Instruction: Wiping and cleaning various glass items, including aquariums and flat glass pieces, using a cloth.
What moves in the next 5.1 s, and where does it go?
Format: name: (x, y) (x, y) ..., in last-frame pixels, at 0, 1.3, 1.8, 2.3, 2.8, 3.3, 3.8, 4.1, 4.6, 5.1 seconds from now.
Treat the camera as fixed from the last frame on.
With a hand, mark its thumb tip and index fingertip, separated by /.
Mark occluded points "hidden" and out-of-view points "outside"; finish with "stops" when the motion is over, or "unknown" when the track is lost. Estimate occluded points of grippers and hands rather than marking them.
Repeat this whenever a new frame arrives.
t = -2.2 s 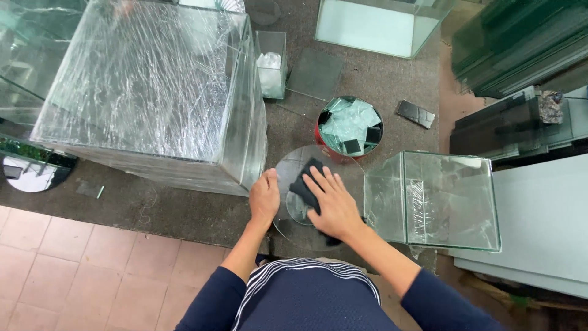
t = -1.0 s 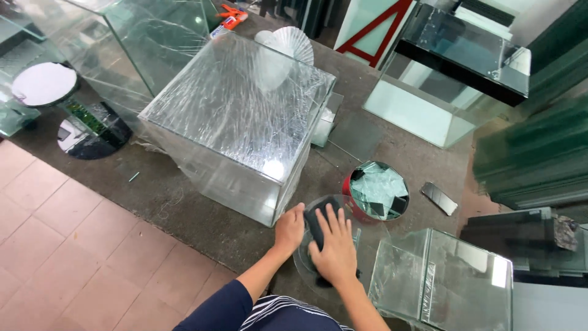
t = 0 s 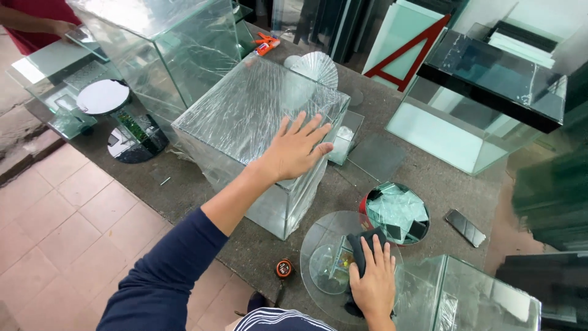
black cloth: (366, 257) (321, 114) (307, 106) (288, 104) (258, 88) (260, 77) (325, 117) (280, 162) (332, 116) (293, 184)
left hand: (331, 145)/(330, 124) (156, 298)/(168, 286) (161, 240)/(170, 227) (173, 172)/(185, 163) (181, 132)/(182, 132) (175, 128)/(181, 120) (178, 130)/(182, 124) stops
right hand: (353, 263)/(362, 239) (312, 98)/(311, 83) (296, 95)/(302, 79) (280, 96)/(283, 79) (249, 85)/(251, 68) (248, 80)/(249, 61) (318, 110)/(329, 94) (277, 153)/(297, 137) (331, 93)/(347, 85) (295, 169)/(323, 160)

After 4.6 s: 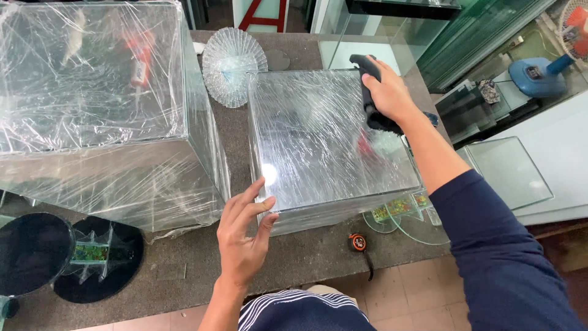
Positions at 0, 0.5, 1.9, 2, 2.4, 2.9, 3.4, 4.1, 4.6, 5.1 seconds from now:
black cloth: (374, 95) (413, 177) (287, 118) (268, 155) (274, 130) (265, 168) (276, 115) (276, 115) (277, 160) (334, 111)
left hand: (275, 212)/(274, 205) (274, 211)/(273, 205) (273, 211)/(272, 207) (271, 213)/(265, 198) (250, 218)/(237, 210) (238, 252)/(240, 248) (252, 224)/(251, 193) (252, 213)/(254, 193) (244, 225)/(250, 204) (259, 229)/(265, 215)
right hand: (369, 74)/(366, 57) (414, 163)/(415, 140) (274, 127)/(263, 100) (259, 174)/(239, 146) (266, 133)/(246, 113) (267, 184)/(238, 168) (265, 112)/(248, 93) (263, 111)/(250, 92) (275, 172)/(248, 148) (326, 99)/(323, 72)

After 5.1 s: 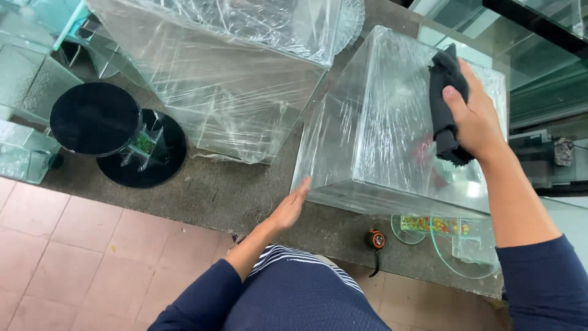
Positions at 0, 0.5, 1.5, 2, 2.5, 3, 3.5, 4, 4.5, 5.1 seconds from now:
black cloth: (447, 106) (451, 107) (450, 107) (449, 107) (437, 110) (380, 88) (466, 88) (478, 229) (513, 253) (455, 156)
left hand: (305, 188)/(310, 178) (304, 175)/(305, 170) (295, 160)/(317, 162) (311, 167)/(328, 158) (323, 186)/(348, 163) (339, 209)/(360, 209) (282, 203)/(308, 205) (416, 230)/(421, 232) (435, 203)/(440, 166) (454, 205)/(467, 151)
right hand: (450, 90)/(457, 60) (448, 88)/(453, 63) (446, 89)/(450, 64) (445, 86)/(450, 61) (435, 99)/(438, 67) (368, 71)/(364, 42) (479, 62)/(473, 75) (500, 214)/(499, 193) (545, 250)/(535, 229) (525, 195)/(572, 173)

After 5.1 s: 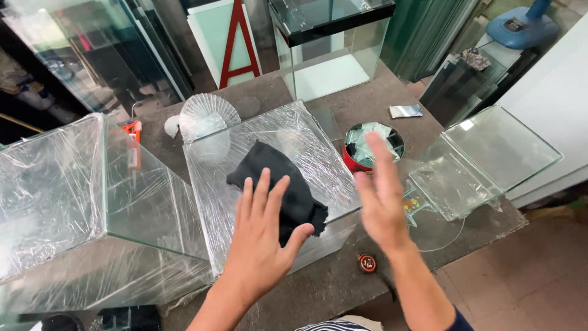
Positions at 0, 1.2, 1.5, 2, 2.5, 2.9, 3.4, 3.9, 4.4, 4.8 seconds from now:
black cloth: (278, 191) (289, 142) (311, 173) (262, 137) (261, 159) (284, 196) (274, 217) (218, 244) (238, 250) (215, 191)
left hand: (309, 226)/(287, 180) (318, 151)/(294, 123) (343, 205)/(325, 161) (286, 146)/(265, 121) (295, 183)/(272, 148) (313, 226)/(297, 184) (270, 251)/(281, 207) (206, 291)/(219, 237) (255, 258)/(233, 218) (222, 173)/(202, 154)
right hand: (358, 174)/(369, 136) (400, 196)/(415, 177) stops

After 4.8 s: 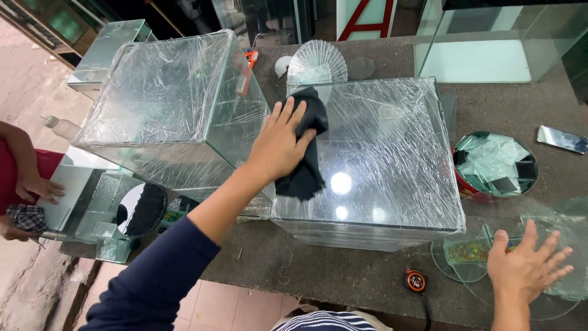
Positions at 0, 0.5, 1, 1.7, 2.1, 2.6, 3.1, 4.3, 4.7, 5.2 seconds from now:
black cloth: (301, 143) (304, 126) (315, 127) (386, 182) (398, 181) (453, 221) (414, 199) (393, 112) (419, 180) (398, 130)
left hand: (314, 128)/(303, 102) (314, 118)/(314, 94) (331, 121)/(328, 93) (404, 193)/(408, 152) (408, 194)/(419, 152) (428, 258)/(488, 238) (418, 211)/(467, 190) (411, 116)/(431, 87) (410, 195)/(462, 170) (390, 145)/(429, 113)

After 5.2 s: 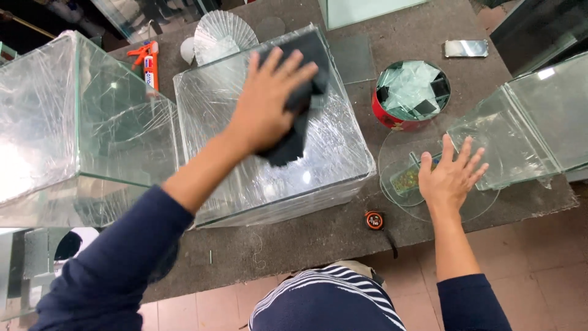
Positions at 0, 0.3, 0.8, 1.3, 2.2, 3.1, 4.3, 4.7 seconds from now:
black cloth: (294, 92) (277, 87) (259, 89) (293, 146) (224, 162) (197, 110) (209, 210) (158, 143)
left hand: (293, 109)/(316, 66) (270, 101)/(302, 58) (259, 104)/(275, 67) (287, 175)/(313, 140) (248, 187)/(239, 143) (193, 115)/(182, 83) (197, 191)/(187, 157) (144, 118)/(143, 117)

